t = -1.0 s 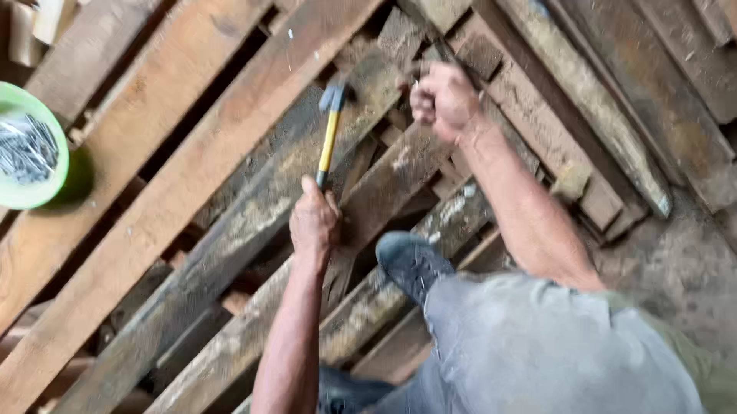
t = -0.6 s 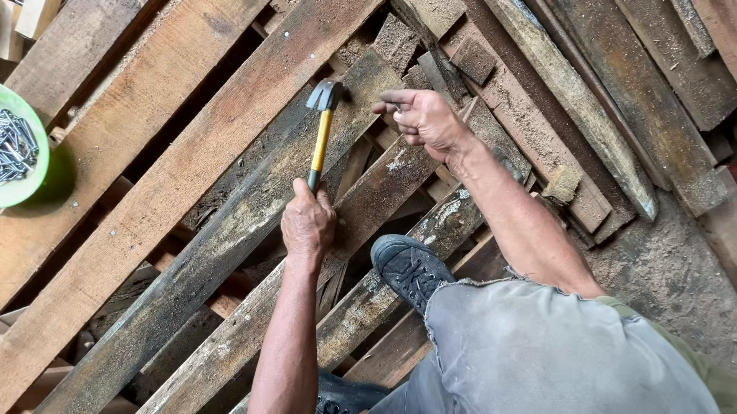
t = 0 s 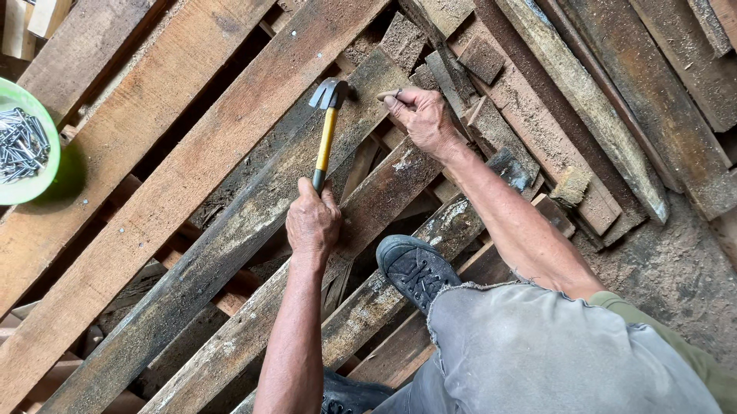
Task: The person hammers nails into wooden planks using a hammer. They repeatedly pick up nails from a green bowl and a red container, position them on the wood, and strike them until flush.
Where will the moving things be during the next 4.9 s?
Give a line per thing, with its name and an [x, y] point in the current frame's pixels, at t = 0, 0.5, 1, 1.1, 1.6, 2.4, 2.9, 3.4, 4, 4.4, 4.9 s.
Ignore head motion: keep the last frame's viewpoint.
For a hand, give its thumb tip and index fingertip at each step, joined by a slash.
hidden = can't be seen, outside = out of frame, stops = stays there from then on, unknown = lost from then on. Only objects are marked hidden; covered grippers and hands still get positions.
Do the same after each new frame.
claw hammer with yellow handle: [326, 136] [312, 127] [347, 149] [347, 150] [334, 131] [356, 149] [353, 153] [359, 129] [349, 165] [343, 150] [380, 174]
steel nail: [389, 94] [373, 103] [372, 107] stops
steel nail: hidden hidden hidden hidden hidden [448, 73] [458, 84] [433, 104] [422, 135] [418, 145] [415, 148]
left hand: [329, 183]/[318, 194] [322, 183]/[316, 195] [341, 201]/[329, 212] [341, 200]/[330, 214] [333, 199]/[326, 203] [350, 202]/[341, 212] [346, 208]/[335, 209] [349, 204]/[340, 209] [337, 210]/[326, 204] [347, 208]/[335, 217] [369, 219]/[352, 225]
right hand: [387, 99]/[379, 97] [372, 101]/[367, 102] [370, 102]/[368, 103] [372, 106]/[368, 107] [399, 108]/[393, 86] [455, 70]/[450, 57] [472, 62]/[463, 71] [428, 103]/[424, 106] [425, 120]/[419, 123] [414, 144]/[413, 146] [413, 143]/[412, 147]

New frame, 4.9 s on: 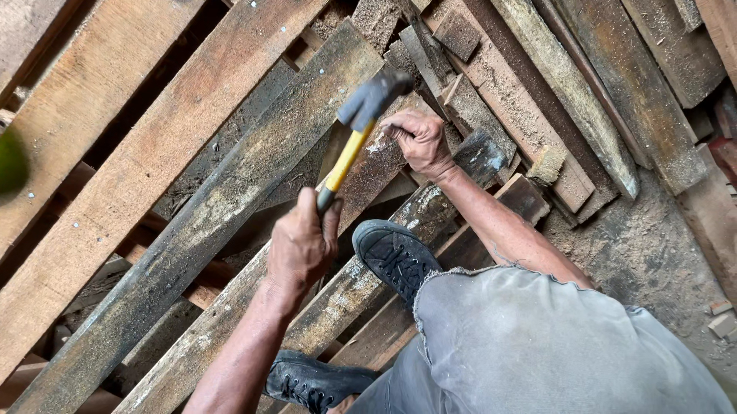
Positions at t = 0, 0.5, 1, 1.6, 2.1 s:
claw hammer with yellow handle: [348, 155] [348, 171] [348, 168] [360, 206] [353, 177]
left hand: [338, 203]/[321, 210] [341, 217]/[326, 225] [336, 208]/[319, 213] [342, 227]/[336, 225] [340, 218]/[326, 230]
right hand: [382, 123]/[383, 127] [379, 130]/[383, 136] [413, 70]/[418, 103] [425, 68]/[415, 86] [403, 82]/[409, 106]

